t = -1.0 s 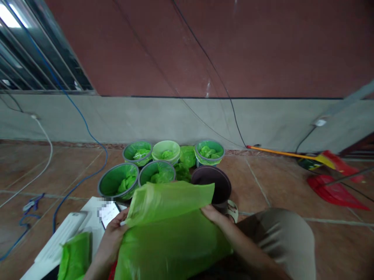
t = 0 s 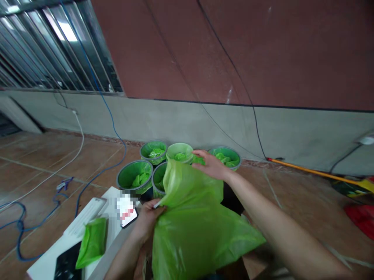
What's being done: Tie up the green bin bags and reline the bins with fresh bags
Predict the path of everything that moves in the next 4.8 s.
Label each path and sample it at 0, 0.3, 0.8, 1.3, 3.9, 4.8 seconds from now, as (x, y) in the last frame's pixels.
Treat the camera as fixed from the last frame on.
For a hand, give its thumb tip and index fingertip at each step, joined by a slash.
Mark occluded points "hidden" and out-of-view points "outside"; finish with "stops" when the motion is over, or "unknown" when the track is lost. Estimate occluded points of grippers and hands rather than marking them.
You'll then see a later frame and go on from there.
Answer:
green plastic bin bag: (196, 222) (203, 228) (213, 214) (208, 207) (221, 187) (224, 189)
left hand: (170, 209)/(169, 206) (171, 208)/(170, 205) (167, 199)/(169, 192) (153, 212)/(159, 209) (214, 186)/(214, 182) (209, 185)/(211, 186)
right hand: (194, 165)/(192, 153) (182, 174)/(177, 173) (167, 266)/(165, 245) (189, 236)/(176, 226) (224, 197)/(225, 200) (240, 197)/(231, 190)

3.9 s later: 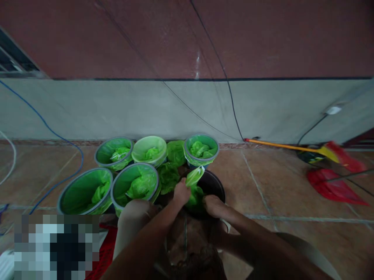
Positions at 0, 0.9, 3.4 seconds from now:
green plastic bin bag: (195, 189) (200, 190) (203, 198)
left hand: (189, 189)/(188, 183) (183, 188)/(185, 187) (180, 178)/(182, 177)
right hand: (198, 204)/(201, 205) (216, 197)/(208, 190) (220, 187)/(220, 186)

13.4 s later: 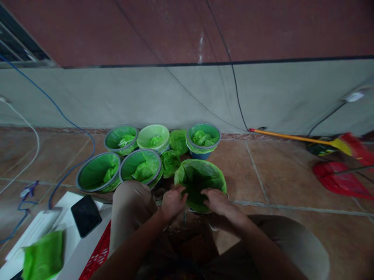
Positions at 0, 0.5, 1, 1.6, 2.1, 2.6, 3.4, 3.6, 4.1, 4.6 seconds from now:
green plastic bin bag: (200, 183) (200, 188) (202, 190) (200, 188) (201, 191) (196, 176) (194, 178) (194, 180) (196, 182) (200, 189)
dark brown round bin: (200, 187) (200, 189) (202, 191) (200, 190) (201, 192) (196, 179) (194, 179) (194, 181) (196, 184) (199, 191)
left hand: (184, 193)/(185, 189) (176, 165)/(179, 168) (180, 177)/(180, 175) (181, 164)/(180, 162) (181, 175)/(182, 173) (174, 178)/(175, 177) (183, 158)/(184, 157) (180, 160)/(180, 160) (176, 166)/(177, 167) unknown

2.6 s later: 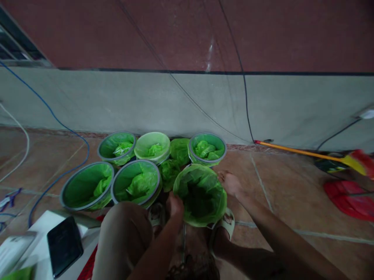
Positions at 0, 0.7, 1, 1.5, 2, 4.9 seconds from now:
green plastic bin bag: (200, 195) (198, 197) (197, 199) (200, 202) (204, 211) (206, 192)
dark brown round bin: (200, 198) (198, 198) (197, 200) (200, 204) (203, 214) (207, 196)
left hand: (175, 196)/(176, 193) (185, 172)/(186, 171) (181, 174)/(182, 174) (177, 182)/(178, 182) unknown

